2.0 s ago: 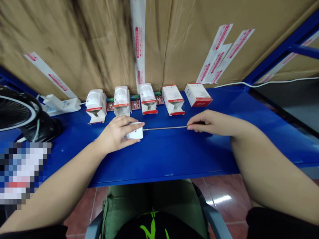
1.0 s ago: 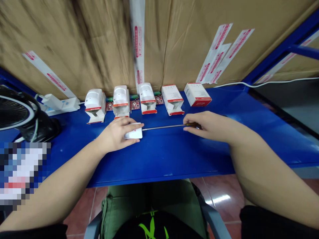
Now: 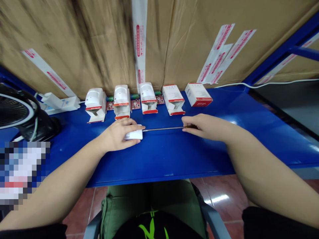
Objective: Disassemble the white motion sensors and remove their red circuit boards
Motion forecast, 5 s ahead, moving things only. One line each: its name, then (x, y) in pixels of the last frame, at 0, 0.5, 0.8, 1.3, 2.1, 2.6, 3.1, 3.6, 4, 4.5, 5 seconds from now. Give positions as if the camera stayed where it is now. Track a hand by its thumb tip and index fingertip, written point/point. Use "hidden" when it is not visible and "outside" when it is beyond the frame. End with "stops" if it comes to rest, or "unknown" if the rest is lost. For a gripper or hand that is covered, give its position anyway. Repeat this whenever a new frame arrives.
long screwdriver with black and yellow handle: (185, 127) (188, 125) (193, 121) (195, 123) (195, 123) (195, 123) (195, 123) (195, 123) (195, 123) (198, 125) (278, 101)
white motion sensor front cover: (132, 133) (132, 133) (131, 133) (124, 135) (128, 143) (137, 141) (146, 138) (137, 130) (116, 133) (112, 135) (93, 143)
left hand: (139, 140)/(144, 129) (139, 140)/(143, 129) (135, 140)/(139, 126) (127, 143)/(132, 125) (129, 150)/(133, 138) (139, 148)/(144, 133) (143, 145)/(147, 131) (140, 138)/(140, 119) (114, 140)/(118, 128) (114, 145)/(115, 130) (140, 146)/(145, 129)
right hand: (182, 129)/(190, 131) (183, 127)/(186, 132) (188, 123)/(188, 126) (157, 133)/(155, 132) (142, 122)/(142, 125) (151, 148)/(140, 131) (156, 143)/(148, 134) (156, 139)/(151, 126) (191, 118)/(191, 115) (214, 129)/(213, 126) (205, 87)/(203, 97)

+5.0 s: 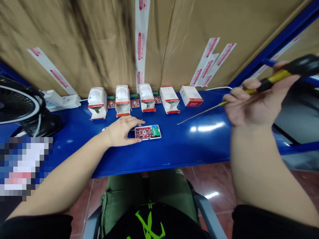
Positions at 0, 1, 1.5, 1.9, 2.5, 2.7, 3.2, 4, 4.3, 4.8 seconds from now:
long screwdriver with black and yellow handle: (239, 97) (148, 82) (141, 88) (145, 84) (146, 84) (139, 82) (133, 92) (142, 88) (143, 85) (164, 73)
left hand: (141, 140)/(145, 125) (145, 139)/(146, 133) (145, 139)/(145, 133) (145, 139)/(145, 134) (145, 139)/(145, 133) (145, 139)/(144, 134) (144, 139)/(144, 133) (144, 139)/(145, 133) (144, 139)/(144, 132) (145, 131)/(143, 130)
right hand: (196, 88)/(195, 96) (130, 51)/(140, 60) (126, 66)/(132, 68) (137, 47)/(128, 68) (131, 59)/(138, 62) (135, 38)/(122, 60) (124, 49)/(121, 69) (131, 37)/(123, 74) (117, 50)/(120, 59) outside/(141, 39)

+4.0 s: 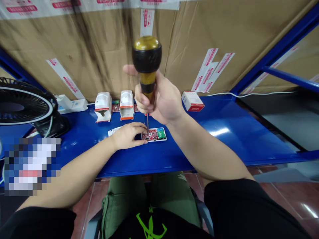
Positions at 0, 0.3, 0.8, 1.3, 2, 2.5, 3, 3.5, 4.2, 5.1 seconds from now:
long screwdriver with black and yellow handle: (148, 95) (146, 94) (162, 84) (183, 85) (197, 128) stops
white motion sensor back plate: (154, 135) (153, 135) (153, 136) (153, 136) (154, 135) (152, 137) (151, 138) (151, 137) (151, 141) (151, 141)
red circuit board: (150, 135) (149, 135) (150, 135) (148, 135) (149, 134) (148, 136) (147, 137) (147, 135) (177, 95) (146, 131)
green and blue battery: (161, 133) (161, 134) (161, 134) (160, 133) (161, 134) (159, 135) (159, 135) (167, 128) (188, 104) (165, 114)
left hand: (147, 141)/(148, 136) (147, 141)/(147, 135) (148, 133)/(146, 133) (140, 122)/(141, 124) (146, 138)/(149, 127) (145, 145)/(149, 131) (144, 145)/(146, 134) (143, 146)/(148, 132) (145, 143)/(149, 123) (148, 132)/(147, 122)
right hand: (138, 53)/(130, 82) (127, 64)/(128, 69) (181, 17)/(146, 54) (174, 54)/(169, 74) (175, 125)/(175, 123) (158, 140)/(153, 134) (157, 141)/(153, 135) (157, 131)/(158, 128) (183, 112)/(190, 103) (155, 123)/(164, 106)

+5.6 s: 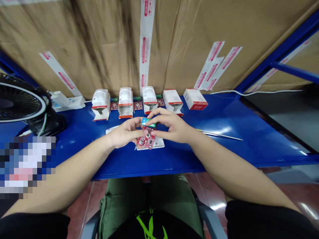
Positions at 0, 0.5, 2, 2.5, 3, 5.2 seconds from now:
red circuit board: (145, 139) (146, 139) (195, 120) (183, 102) stops
green and blue battery: (149, 123) (147, 120) (194, 111) (180, 95) stops
closed red and white box: (195, 100) (195, 100) (195, 100) (196, 99) (205, 100) (203, 100)
left hand: (151, 133)/(149, 125) (154, 127)/(144, 126) (148, 136)/(147, 128) (149, 136)/(147, 130) (149, 137)/(146, 130) (142, 131)/(143, 128)
right hand: (150, 134)/(145, 128) (142, 146)/(139, 130) (191, 115)/(191, 108) (197, 106)/(198, 104) (199, 105)/(209, 100) (199, 101)/(201, 97)

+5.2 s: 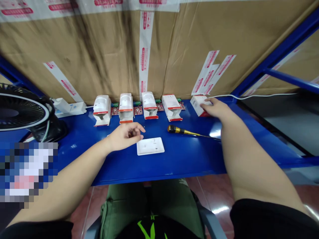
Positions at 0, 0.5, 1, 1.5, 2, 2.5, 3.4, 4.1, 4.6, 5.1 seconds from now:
white motion sensor front cover: hidden (122, 138) (121, 138) (124, 133) (122, 136) (122, 136) (128, 135) (141, 139) (143, 137) (144, 138)
white motion sensor back plate: (151, 146) (151, 146) (151, 146) (151, 146) (151, 146) (151, 146) (150, 146) (150, 139) (145, 143) (145, 144)
closed red and white box: (201, 105) (192, 103) stops
left hand: (143, 137)/(143, 134) (130, 128)/(131, 123) (128, 141)/(133, 125) (131, 136)/(135, 125) (129, 138)/(133, 127) (129, 137)/(133, 127) (136, 136)/(137, 123) (136, 148)/(142, 129) (138, 146)/(143, 132) (138, 147)/(144, 134)
right hand: (197, 105)/(199, 102) (188, 104)/(191, 100) (197, 97)/(197, 93) (148, 128)/(140, 128) (141, 126)/(139, 132) (151, 131)/(147, 134) (157, 156)/(147, 139) (149, 148)/(144, 130) (151, 147)/(144, 132) (151, 150)/(145, 134)

